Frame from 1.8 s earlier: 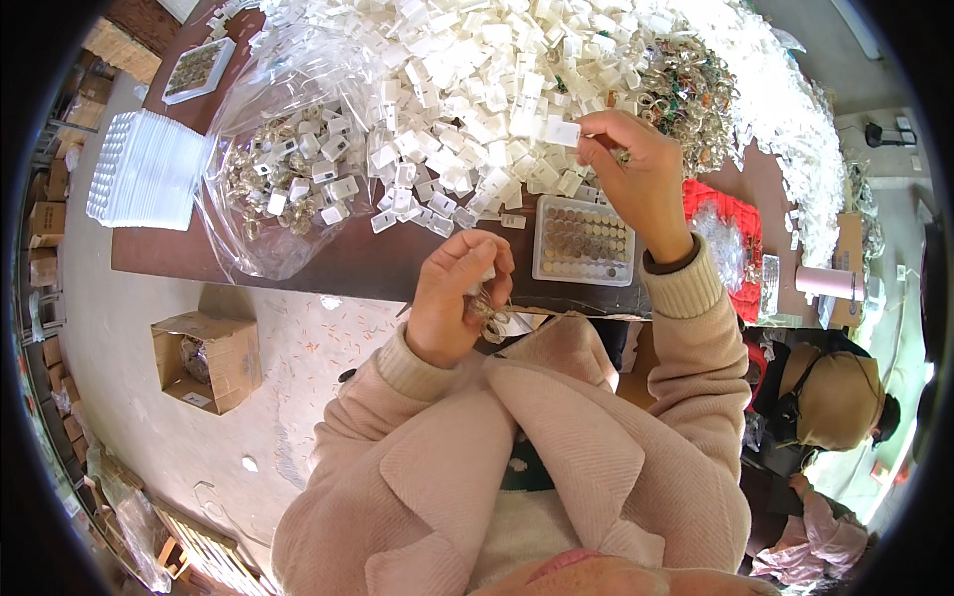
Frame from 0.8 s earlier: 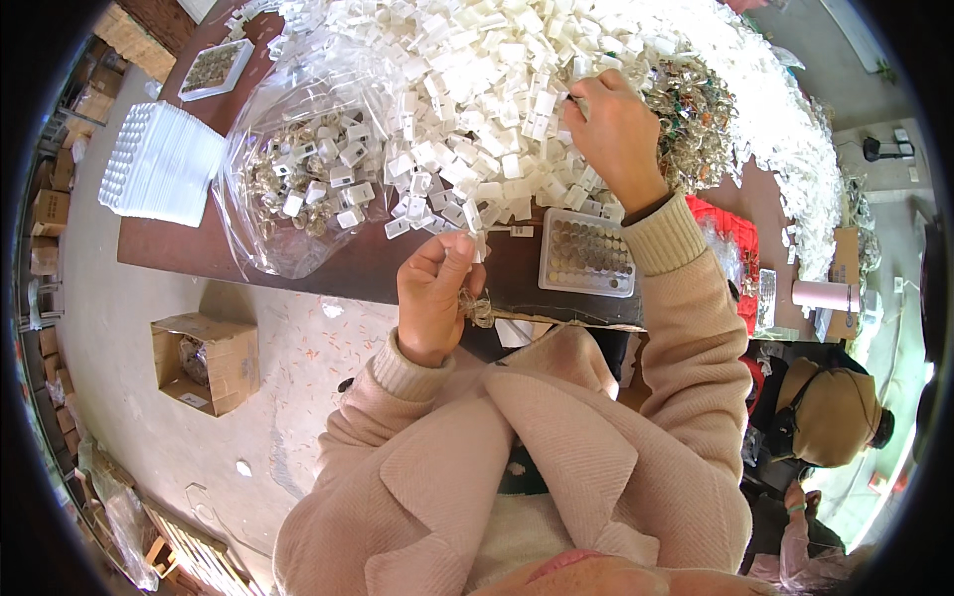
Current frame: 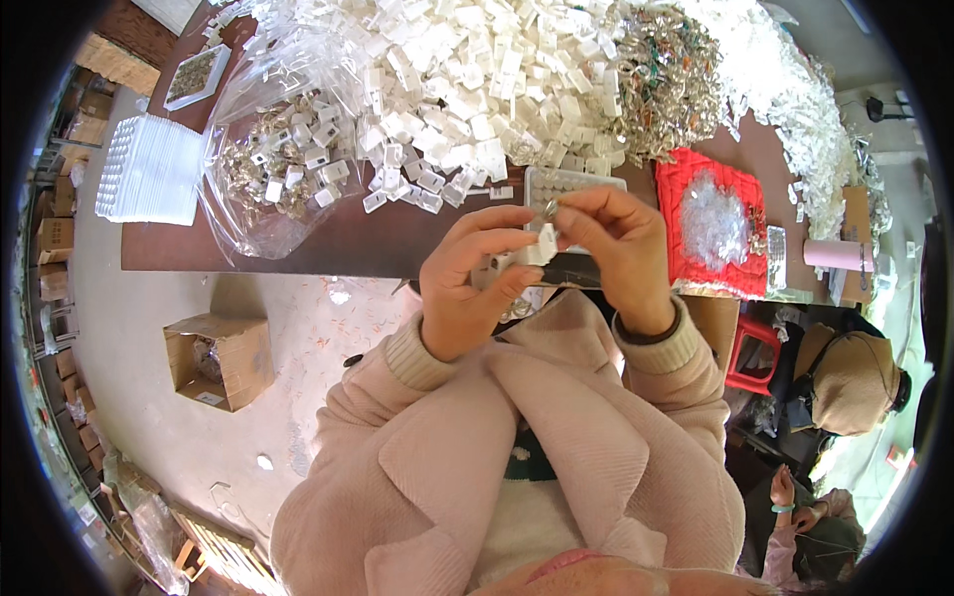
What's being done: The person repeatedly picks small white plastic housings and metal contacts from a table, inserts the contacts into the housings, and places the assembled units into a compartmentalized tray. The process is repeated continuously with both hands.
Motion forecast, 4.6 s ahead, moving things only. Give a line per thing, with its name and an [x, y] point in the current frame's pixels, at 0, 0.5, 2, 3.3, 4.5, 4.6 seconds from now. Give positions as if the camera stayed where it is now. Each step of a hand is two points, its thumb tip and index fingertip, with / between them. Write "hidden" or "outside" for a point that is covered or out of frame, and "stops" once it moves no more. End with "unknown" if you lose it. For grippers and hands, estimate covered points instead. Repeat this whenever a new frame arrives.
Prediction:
assembled white battery case with LED string: [505, 279] [498, 295] [481, 279] stops
white hinged plastic housing: [541, 246] [528, 262] [504, 246] [506, 247] [501, 235] [501, 235]
coiled LED string with green circuit board: [553, 213] [548, 266] [528, 270] [534, 266] [523, 285] [523, 285]
left hand: [528, 266]/[522, 233] [518, 288]/[523, 260] [509, 269]/[496, 241] [516, 272]/[497, 250] [504, 267]/[485, 245] [502, 267]/[484, 245]
right hand: [563, 210]/[558, 203] [553, 281]/[561, 250] [530, 287]/[538, 258] [542, 272]/[545, 253] [538, 275]/[542, 247] [534, 276]/[539, 248]

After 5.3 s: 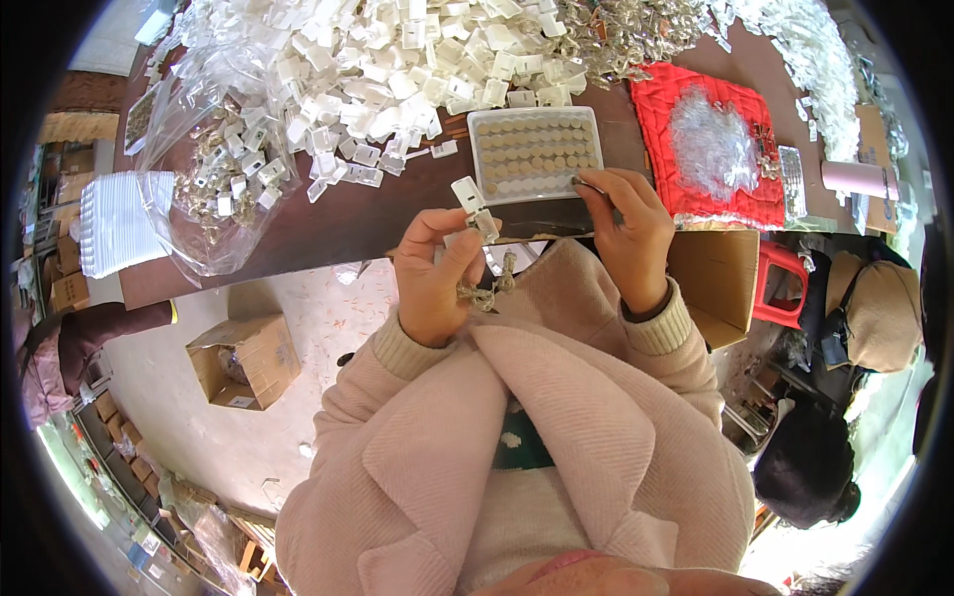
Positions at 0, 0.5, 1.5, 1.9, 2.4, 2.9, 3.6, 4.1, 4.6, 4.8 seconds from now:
assembled white battery case with LED string: [474, 288] [474, 285] [482, 284] [472, 287] [457, 285] [464, 289] [476, 299] [480, 301] [494, 298] [499, 296]
white hinged plastic housing: [475, 209] [475, 206] [494, 199] [486, 202] [458, 197] [474, 203] [494, 228] [482, 227] [509, 230] [516, 230]
coiled LED string with green circuit board: [504, 271] [504, 269] [512, 262] [502, 269] [484, 265] [492, 279] [497, 301] [498, 302] [520, 289] [525, 288]
left hand: [466, 237]/[461, 219] [464, 233]/[461, 216] [488, 231]/[483, 205] [472, 229]/[470, 205] [448, 222]/[445, 204] [456, 227]/[459, 212] [465, 231]/[479, 218] [459, 220]/[474, 211] [487, 227]/[497, 220] [494, 229]/[503, 219]
right hand: [586, 189]/[586, 174] [576, 186]/[581, 164] [526, 235]/[517, 210] [528, 214]/[515, 196] [511, 198]/[493, 182] [500, 228]/[489, 210] [504, 230]/[502, 202] [502, 241]/[492, 229] [647, 207]/[652, 191] [680, 188]/[683, 178]

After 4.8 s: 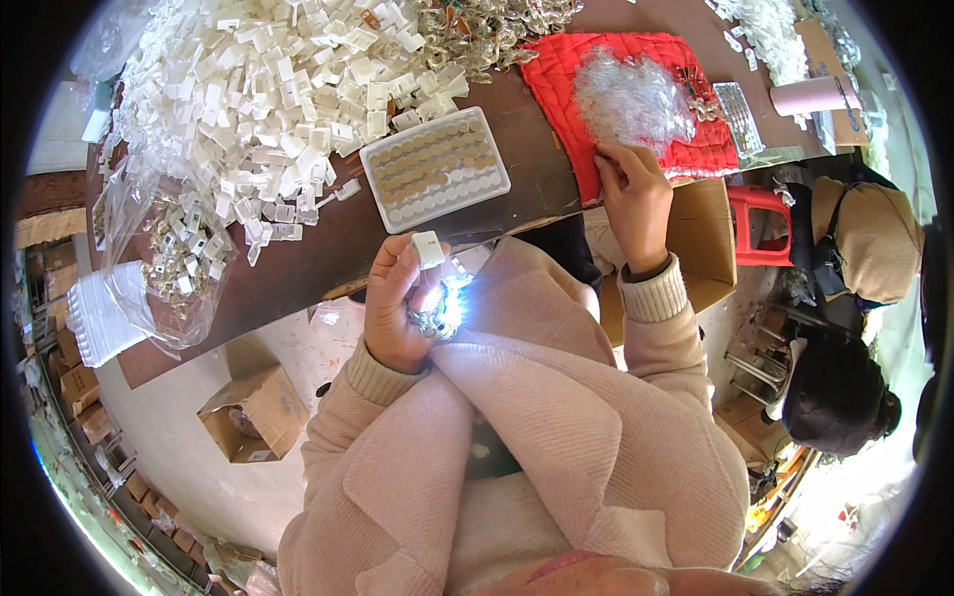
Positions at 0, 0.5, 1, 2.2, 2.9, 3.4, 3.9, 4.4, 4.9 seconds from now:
assembled white battery case with LED string: [425, 316] [428, 319] [422, 326] [285, 291] hidden hidden hidden hidden hidden
white hinged plastic housing: [428, 249] [431, 248] [425, 264] [270, 260] hidden hidden hidden hidden hidden
coiled LED string with green circuit board: [449, 302] [449, 309] [447, 308] [300, 291] hidden hidden hidden hidden hidden
white hinged plastic housing: hidden hidden hidden hidden [285, 243] [368, 243] [345, 235] [306, 228] [316, 249]
coiled LED string with green circuit board: hidden hidden hidden hidden hidden hidden hidden [352, 180] [354, 253]
left hand: [404, 254]/[414, 241] [409, 253]/[414, 242] [406, 271]/[404, 251] [262, 266]/[247, 258] [312, 256]/[303, 253] [361, 263]/[359, 229] [340, 256]/[339, 234] [330, 249]/[304, 232] [341, 264]/[309, 254]
right hand: [605, 158]/[605, 146] [582, 172]/[577, 158] [438, 246]/[431, 236] [432, 258]/[421, 246] [406, 259]/[396, 244] [375, 228]/[360, 215] [385, 10]/[394, 1] [345, 149]/[327, 138] [364, 266]/[340, 240]

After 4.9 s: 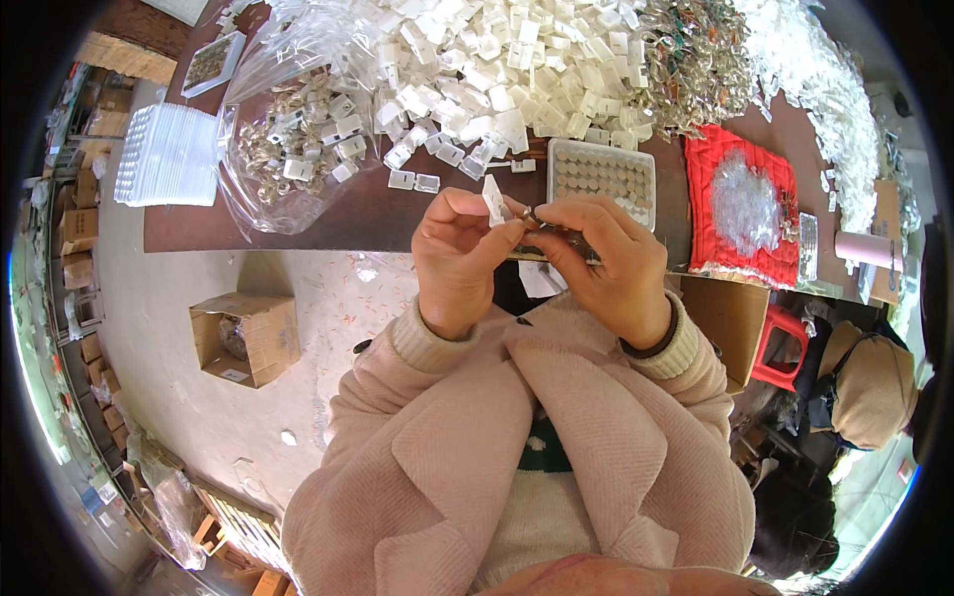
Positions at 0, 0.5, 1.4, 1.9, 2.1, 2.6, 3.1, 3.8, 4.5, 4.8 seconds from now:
white hinged plastic housing: [495, 203] [492, 206] [508, 213] [507, 205] [501, 206] [503, 200] [542, 221] [553, 212] stops
coiled LED string with green circuit board: [543, 225] [531, 232] [532, 236] [540, 239] [539, 242] [551, 264] [561, 273] [562, 273] [556, 277] [551, 275]
left hand: [513, 228]/[486, 204] [507, 224]/[478, 210] [513, 244]/[493, 222] [513, 241]/[490, 225] [508, 239]/[483, 225] [499, 236]/[483, 219] [530, 241]/[526, 223] [535, 233]/[537, 215] [535, 237]/[538, 220] [528, 231]/[531, 216]
right hand: [539, 240]/[543, 207] [540, 236]/[545, 205] [548, 245]/[545, 230] [539, 246]/[539, 213] [539, 242]/[542, 204] [539, 244]/[534, 193] [586, 257]/[590, 232] [599, 217]/[599, 202] [577, 244]/[574, 224] [600, 205]/[597, 189]

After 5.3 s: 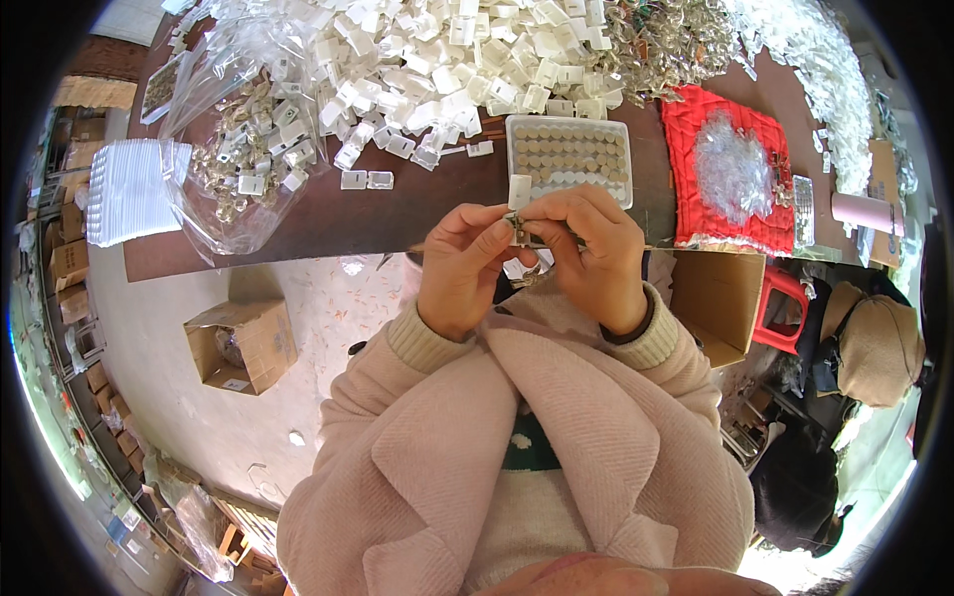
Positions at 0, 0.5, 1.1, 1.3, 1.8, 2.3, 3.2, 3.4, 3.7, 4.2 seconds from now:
white hinged plastic housing: [519, 206] [521, 215] [511, 227] [499, 227] [520, 235] [525, 237] [531, 243] [523, 244] [505, 244] [407, 237]
coiled LED string with green circuit board: [531, 271] [523, 283] [523, 279] [514, 284] [531, 278] [537, 281] [543, 286] [537, 284] [521, 281] [423, 276]
left hand: [493, 225]/[498, 207] [492, 233]/[502, 218] [486, 221]/[504, 204] [479, 221]/[496, 211] [498, 231]/[503, 222] [507, 232]/[513, 224] [509, 246]/[508, 224] [502, 251]/[496, 228] [488, 245]/[483, 229] [387, 238]/[394, 213]
right hand: [535, 227]/[532, 213] [537, 206]/[538, 174] [532, 242]/[524, 232] [523, 247]/[516, 233] [693, 212]/[708, 194] [685, 228]/[695, 214] [575, 234]/[575, 223] [542, 239]/[541, 226] [525, 238]/[524, 224] [449, 222]/[436, 208]

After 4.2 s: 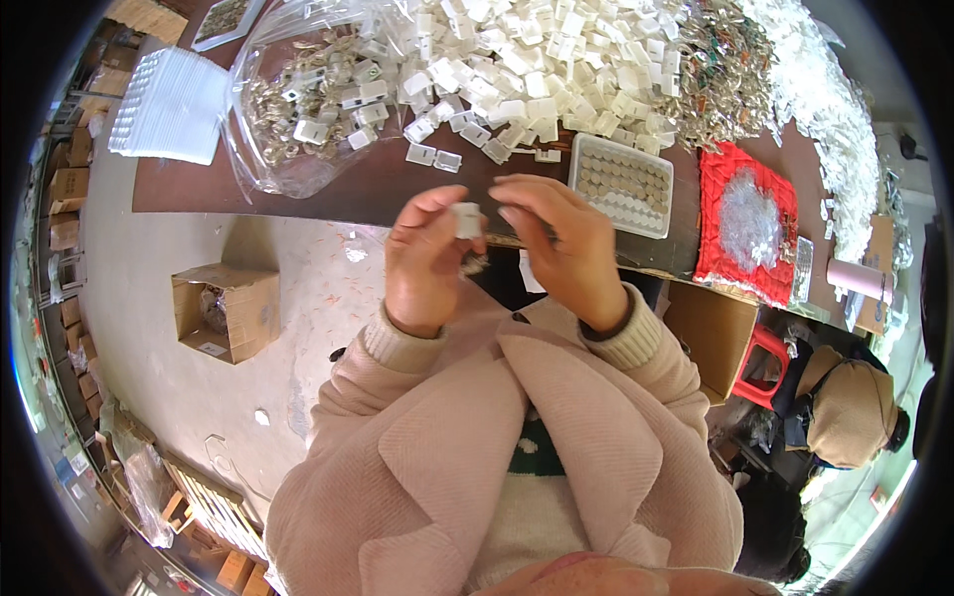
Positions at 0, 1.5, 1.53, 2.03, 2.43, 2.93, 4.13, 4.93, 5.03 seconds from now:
white hinged plastic housing: [467, 221] hidden hidden [486, 219] [477, 232] hidden [472, 233] [482, 230] [489, 233]
white hinged plastic housing: [434, 158] [502, 171] [504, 167] [527, 193] [520, 201] [509, 198] [507, 184] [514, 185] [525, 189]
coiled LED string with green circuit board: hidden [682, 7] [678, 18] [569, 211] [550, 219] [553, 224] [521, 209] [526, 218] [537, 246]
left hand: [447, 217]/[458, 195] [496, 184]/[509, 168] [499, 182]/[514, 167] [526, 218]/[530, 190] [515, 222]/[524, 196] [510, 221]/[516, 189] [514, 217]/[492, 199] [511, 218]/[492, 200] [518, 219]/[505, 200]
right hand: [512, 215]/[507, 198] [698, 21]/[703, 19] [693, 39]/[698, 34] [574, 222]/[574, 188] [572, 237]/[554, 208] [564, 229]/[564, 205] [538, 234]/[534, 208] [534, 239]/[543, 210] [548, 248]/[553, 222]

